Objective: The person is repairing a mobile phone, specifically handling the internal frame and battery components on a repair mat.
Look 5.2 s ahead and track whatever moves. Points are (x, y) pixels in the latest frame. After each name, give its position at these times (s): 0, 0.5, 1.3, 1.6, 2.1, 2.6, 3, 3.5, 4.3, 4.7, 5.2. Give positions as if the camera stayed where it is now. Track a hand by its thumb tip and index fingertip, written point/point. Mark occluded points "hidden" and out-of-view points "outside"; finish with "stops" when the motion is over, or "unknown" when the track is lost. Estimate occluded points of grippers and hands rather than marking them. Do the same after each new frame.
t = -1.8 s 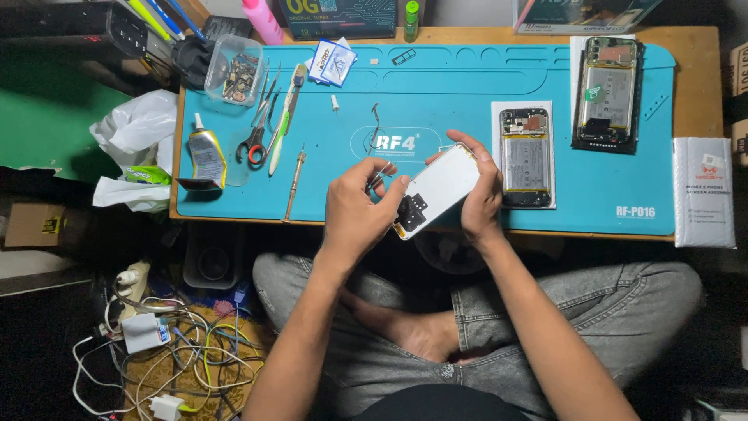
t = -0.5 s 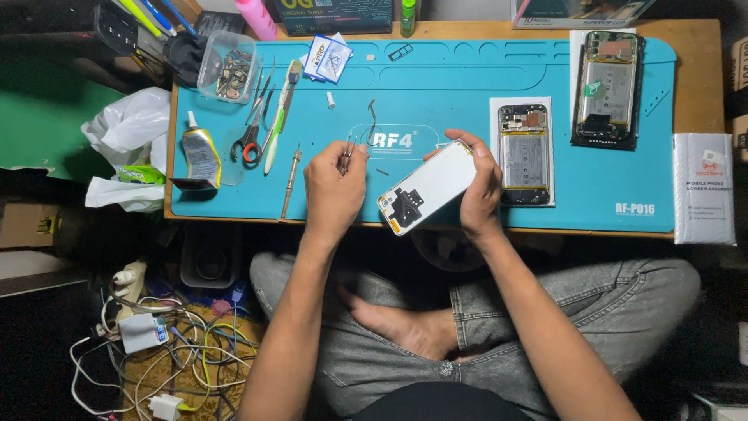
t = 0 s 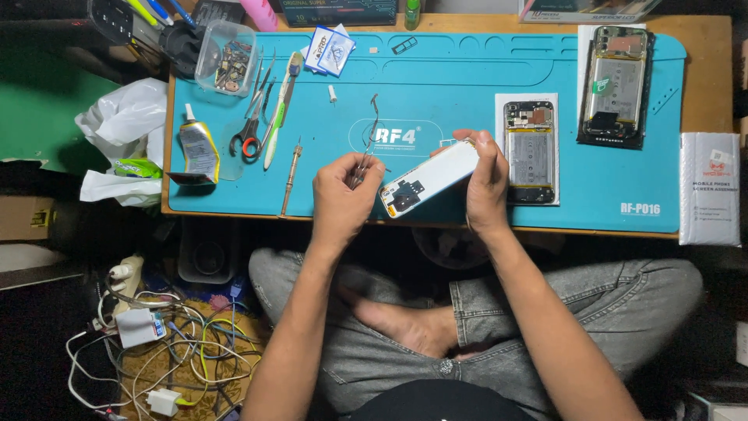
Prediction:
phone back cover with white inside: (430, 179) (431, 179) (433, 180) (432, 179) (433, 180) (438, 184) (439, 193) (440, 197) (456, 178) (439, 194) (427, 179)
curved metal tweezers: (360, 167) (353, 169) (346, 169) (345, 170) (346, 171) (380, 168) (404, 156) (424, 155) (454, 188) (372, 174) (351, 170)
left hand: (378, 171)/(381, 173) (367, 172)/(374, 169) (365, 173)/(372, 170) (365, 170)/(371, 168) (371, 169)/(371, 173) (408, 175)/(394, 173) (417, 149)/(418, 152) (431, 152)/(426, 157) (449, 190)/(466, 162) (396, 165)/(389, 174) (370, 168)/(381, 166)
right hand: (489, 133)/(454, 134) (494, 132)/(453, 132) (499, 130)/(452, 131) (499, 130)/(450, 131) (498, 130)/(450, 131) (494, 134)/(446, 132) (500, 141)/(442, 128) (490, 145)/(435, 131) (506, 141)/(440, 128) (511, 139)/(442, 130) (482, 143)/(459, 131)

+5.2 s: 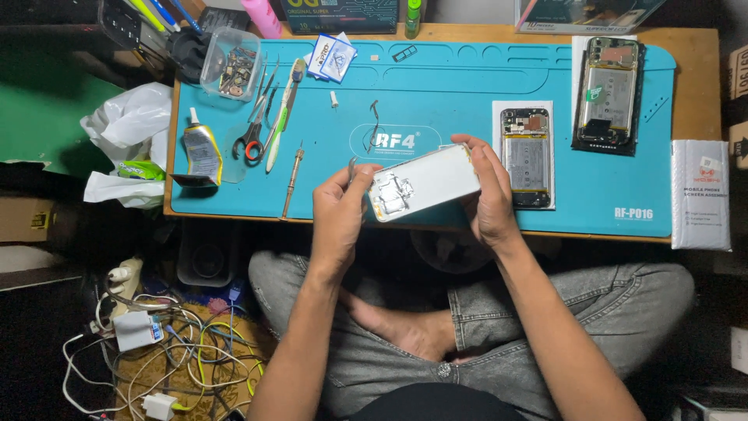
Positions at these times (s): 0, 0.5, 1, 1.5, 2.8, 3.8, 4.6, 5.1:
phone back cover with white inside: (424, 182) (436, 181) (440, 168) (444, 169) (446, 167) (482, 150) (471, 159) (441, 173)
curved metal tweezers: (351, 172) (338, 155) (337, 172) stops
green and white toothbrush: (283, 117) (283, 117) (283, 117) (283, 117) (280, 105) (426, 225) (417, 214) (402, 211)
left hand: (369, 171)/(380, 169) (332, 162)/(340, 149) (318, 171)/(307, 150) (346, 175)/(342, 162) (276, 123)/(271, 120) (425, 235)/(438, 223) (416, 217)/(428, 205) (414, 197)/(414, 214)
right hand: (478, 147)/(456, 136) (432, 210)/(441, 174) (425, 181)/(436, 153) (443, 171)/(443, 151) (439, 175)/(445, 151) (472, 165)/(493, 127) (483, 163)/(478, 140) (444, 184)/(445, 157)

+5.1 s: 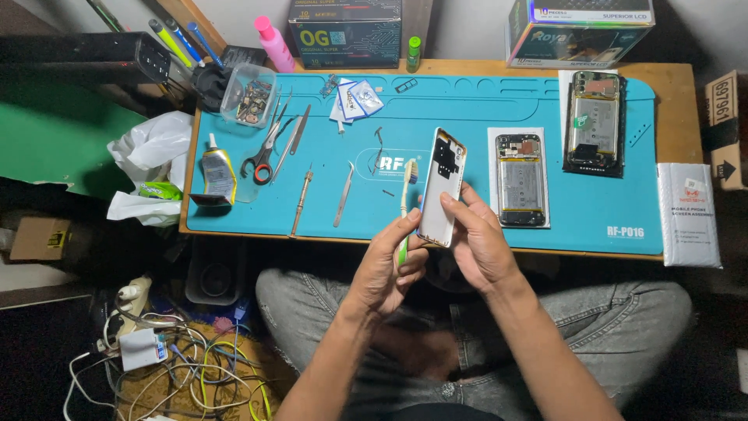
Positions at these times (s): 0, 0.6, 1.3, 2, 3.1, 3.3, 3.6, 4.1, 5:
phone back cover with white inside: (442, 187) (434, 192) (470, 187) (596, 151) (577, 153) stops
green and white toothbrush: (406, 220) (411, 207) (422, 210) (319, 163) (322, 169) stops
thin black adhesive strip: (379, 150) (379, 150) (379, 150) (379, 150) (493, 214) (506, 240) hidden hidden hidden
left hand: (417, 207)/(417, 223) (442, 229)/(414, 199) (456, 212)/(449, 211) (318, 174)/(314, 163) (477, 231)/(484, 227) (483, 257)/(494, 257) (485, 265)/(484, 261) (487, 262)/(487, 258) (487, 255)/(496, 253)
right hand: (445, 197)/(445, 174) (496, 191)/(499, 173) (481, 195)/(488, 178) (595, 174)/(608, 153) (586, 163)/(595, 145) (594, 161)/(602, 143) stops

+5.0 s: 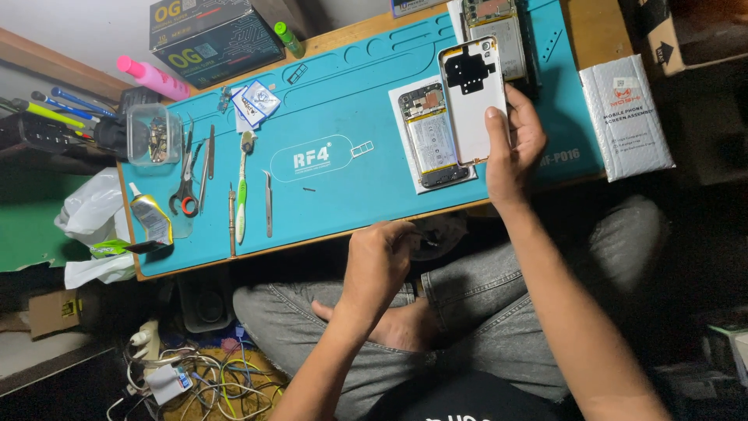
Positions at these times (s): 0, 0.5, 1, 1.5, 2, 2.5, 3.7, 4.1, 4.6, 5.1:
phone back cover with white inside: (475, 101) (476, 101) (475, 100) (467, 102) (334, 154) (332, 160) (330, 162) (327, 161) (324, 171) (316, 172)
pink plastic bottle: (153, 78) (153, 78) (153, 78) (153, 78) (153, 78) (153, 78) (153, 78) (152, 76) (209, 166) (384, 225)
pink bottle cap: (125, 64) (125, 64) (125, 64) (125, 64) (125, 64) (125, 64) (125, 64) (137, 65) (176, 163) (348, 233)
left hand: (407, 238)/(415, 234) (401, 238)/(409, 238) (406, 239)/(402, 240) (320, 218)/(317, 209) (298, 195)/(295, 195) (292, 192)/(284, 190) (178, 156)/(156, 146) (166, 79)/(134, 62) (210, 171)/(168, 145) (358, 243)/(345, 225)
right hand: (489, 107)/(494, 86) (490, 108)/(495, 87) (490, 109)/(495, 87) (480, 117)/(493, 92) (348, 162)/(358, 135) (345, 167)/(353, 141) (341, 173)/(353, 140) (334, 170)/(348, 133) (335, 180)/(345, 151) (388, 177)/(388, 219)

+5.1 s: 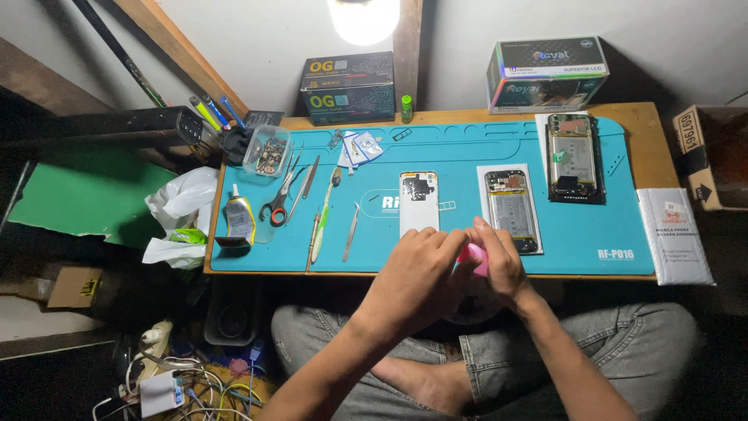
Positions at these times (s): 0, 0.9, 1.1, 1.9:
pink plastic bottle: (475, 258) (474, 255) (489, 245) (414, 228)
pink bottle cap: (463, 253) (454, 246) (380, 192) (369, 177)
left hand: (470, 262)/(464, 245) (471, 251)/(461, 247) (388, 193)/(387, 178) (426, 245)/(425, 220)
right hand: (481, 223)/(471, 256) (470, 236)/(472, 251) (508, 217)/(479, 245) (426, 239)/(425, 219)

